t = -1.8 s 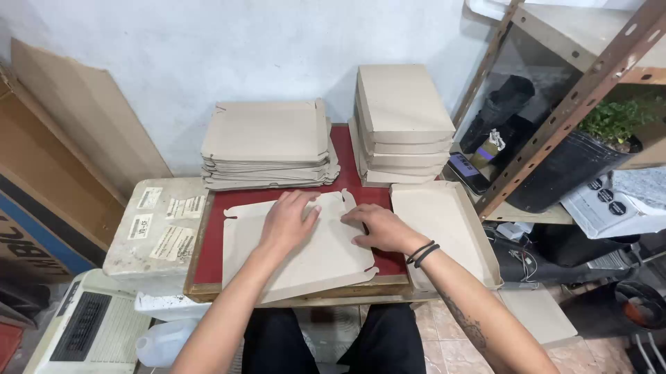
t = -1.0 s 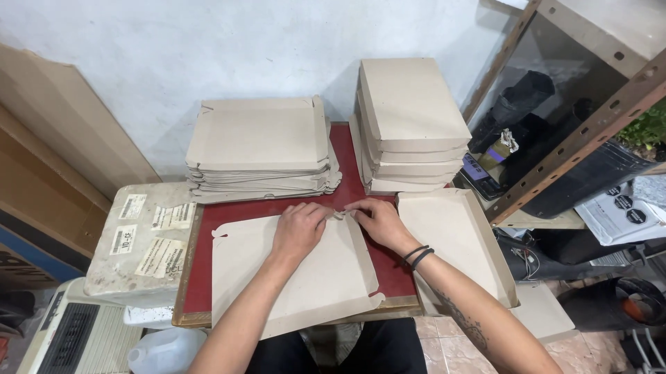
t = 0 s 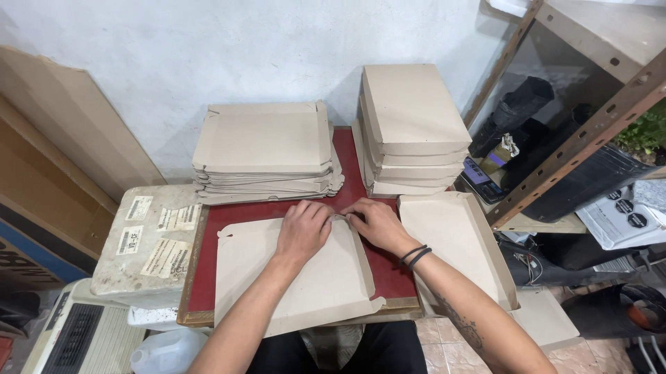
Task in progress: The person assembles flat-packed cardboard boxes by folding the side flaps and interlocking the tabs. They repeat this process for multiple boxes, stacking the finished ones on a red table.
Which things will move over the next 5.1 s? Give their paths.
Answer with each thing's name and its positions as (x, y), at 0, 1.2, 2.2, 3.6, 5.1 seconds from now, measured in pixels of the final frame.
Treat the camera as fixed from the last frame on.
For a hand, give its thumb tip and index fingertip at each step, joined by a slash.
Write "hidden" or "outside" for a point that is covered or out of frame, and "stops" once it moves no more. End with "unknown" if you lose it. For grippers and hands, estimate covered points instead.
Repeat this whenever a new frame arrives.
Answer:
brown cardboard box lid: (296, 273) (296, 283) (302, 286) (295, 283) (293, 264)
left hand: (329, 219)/(330, 214) (333, 250)/(335, 245) (320, 219)/(325, 215) (341, 254)/(341, 246) (329, 218)/(328, 216)

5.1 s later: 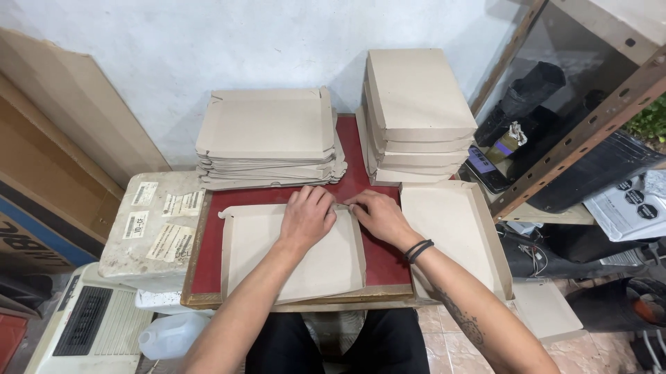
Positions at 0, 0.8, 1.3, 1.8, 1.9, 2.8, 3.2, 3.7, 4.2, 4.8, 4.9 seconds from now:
brown cardboard box lid: (293, 252) (291, 271) (300, 271) (301, 271) (301, 271) (297, 272) (342, 224) (509, 212) (493, 223) (476, 250) (470, 253)
left hand: (330, 208)/(329, 205) (331, 251)/(323, 252) (316, 207)/(320, 194) (315, 209)/(320, 201) (314, 209)/(320, 201) (280, 201)/(283, 191) (273, 183)/(266, 184) (452, 312)/(455, 284) (427, 329)/(431, 323) (428, 321)/(431, 310) (430, 320)/(426, 310)
right hand: (352, 207)/(347, 205) (335, 209)/(331, 200) (341, 208)/(336, 194) (340, 207)/(335, 197) (336, 207)/(329, 198) (361, 225)/(354, 203) (403, 299)/(403, 220) (585, 250)/(570, 226) (559, 259)/(536, 228) (508, 286)/(494, 271) (507, 297)/(489, 280)

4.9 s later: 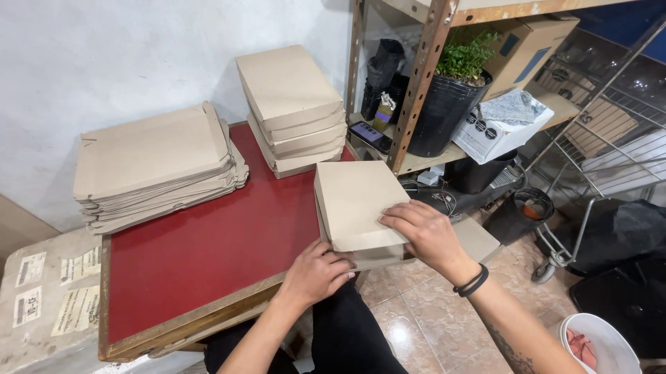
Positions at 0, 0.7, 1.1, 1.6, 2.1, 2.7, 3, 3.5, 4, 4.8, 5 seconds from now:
brown cardboard box lid: (362, 204) (361, 208) (359, 209) (361, 211) (361, 210) (359, 215) stops
brown cardboard box base tray: (364, 253) (364, 253) (349, 260) hidden hidden hidden hidden hidden hidden hidden hidden
left hand: (353, 274)/(348, 268) (348, 273)/(334, 256) (346, 272)/(319, 253) (344, 271)/(329, 242) (336, 269)/(331, 249) (318, 197)/(305, 186) (322, 194)/(307, 184) (320, 195)/(303, 176) (323, 174)/(306, 168) (319, 189)/(318, 187) (356, 235)/(353, 221)
right hand: (400, 229)/(381, 219) (398, 244)/(377, 233) (377, 257)/(370, 236) (373, 264)/(371, 239) (377, 266)/(373, 242) (384, 267)/(375, 246) (382, 267)/(375, 249) (382, 268)/(374, 251) (384, 267)/(374, 252) (388, 265)/(415, 222) (381, 267)/(410, 230)

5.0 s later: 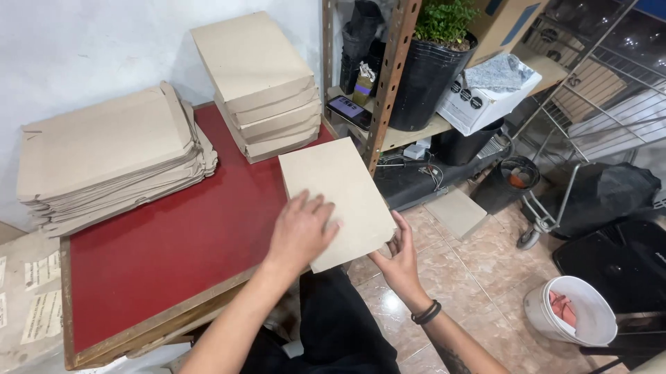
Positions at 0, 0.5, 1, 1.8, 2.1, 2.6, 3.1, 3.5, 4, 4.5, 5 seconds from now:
brown cardboard box lid: (335, 203) (324, 204) (319, 205) (314, 208) (332, 196) (302, 114) (257, 63) (250, 45) stops
left hand: (336, 221)/(332, 206) (352, 260)/(351, 219) (342, 276)/(343, 229) (288, 223)/(288, 211) (287, 226)/(278, 200) (267, 178)/(248, 150) (238, 106)/(220, 88) (233, 93)/(215, 74) (186, 145)/(173, 128) (135, 173)/(138, 167) (139, 173)/(135, 176)
right hand: (364, 252)/(393, 212) (374, 246)/(379, 242) (378, 241)/(376, 221) (357, 244)/(358, 216) (380, 238)/(383, 206) (369, 156)/(365, 140) (317, 84)/(314, 73) (308, 72)/(310, 68) (292, 141)/(290, 122) (279, 181)/(274, 181) (278, 184)/(273, 184)

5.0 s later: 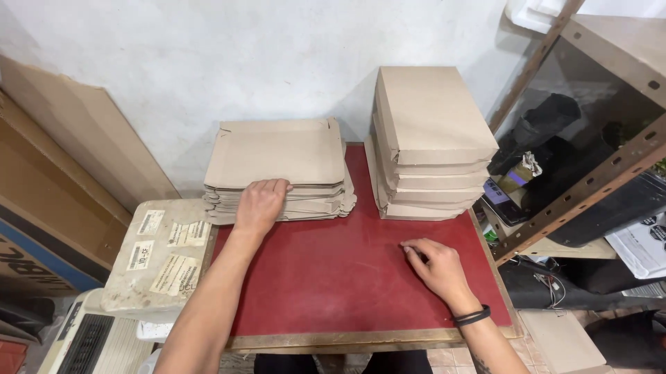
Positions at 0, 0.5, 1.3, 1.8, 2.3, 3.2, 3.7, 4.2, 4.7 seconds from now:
brown cardboard box blank with tabs: (276, 153) (297, 194) (334, 282) (333, 295) (332, 298) (326, 300) (336, 313) (336, 308) (333, 308)
left hand: (288, 187)/(284, 188) (308, 242)/(304, 242) (351, 304)/(354, 280) (369, 243)/(372, 228) (363, 242)/(366, 238) (368, 255)/(360, 253) (358, 289)/(360, 275) (361, 249)/(363, 234) (355, 240)/(358, 229)
right hand: (408, 248)/(402, 245) (410, 248)/(405, 245) (401, 273)/(400, 268) (397, 256)/(392, 241) (393, 239)/(386, 230) (394, 250)/(390, 244) (385, 246)/(382, 240) (377, 236)/(373, 226) (378, 236)/(373, 228)

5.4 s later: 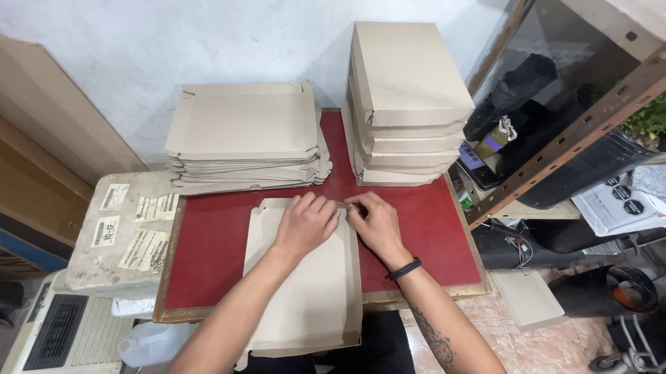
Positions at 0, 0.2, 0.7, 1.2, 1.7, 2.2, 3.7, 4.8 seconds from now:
brown cardboard box blank with tabs: (304, 275) (300, 274) (301, 272) (294, 252) (295, 255) (296, 257) (308, 277) (311, 275)
left hand: (335, 211)/(329, 211) (326, 223)/(314, 219) (342, 248)/(346, 237) (337, 230)/(338, 221) (333, 210)/(340, 201) (335, 210)/(336, 206) (333, 226)/(337, 214) (326, 214)/(325, 199)
right hand: (351, 207)/(347, 202) (361, 219)/(359, 214) (357, 210)/(355, 200) (355, 207)/(353, 201) (364, 208)/(360, 203) (351, 206)/(346, 202) stops

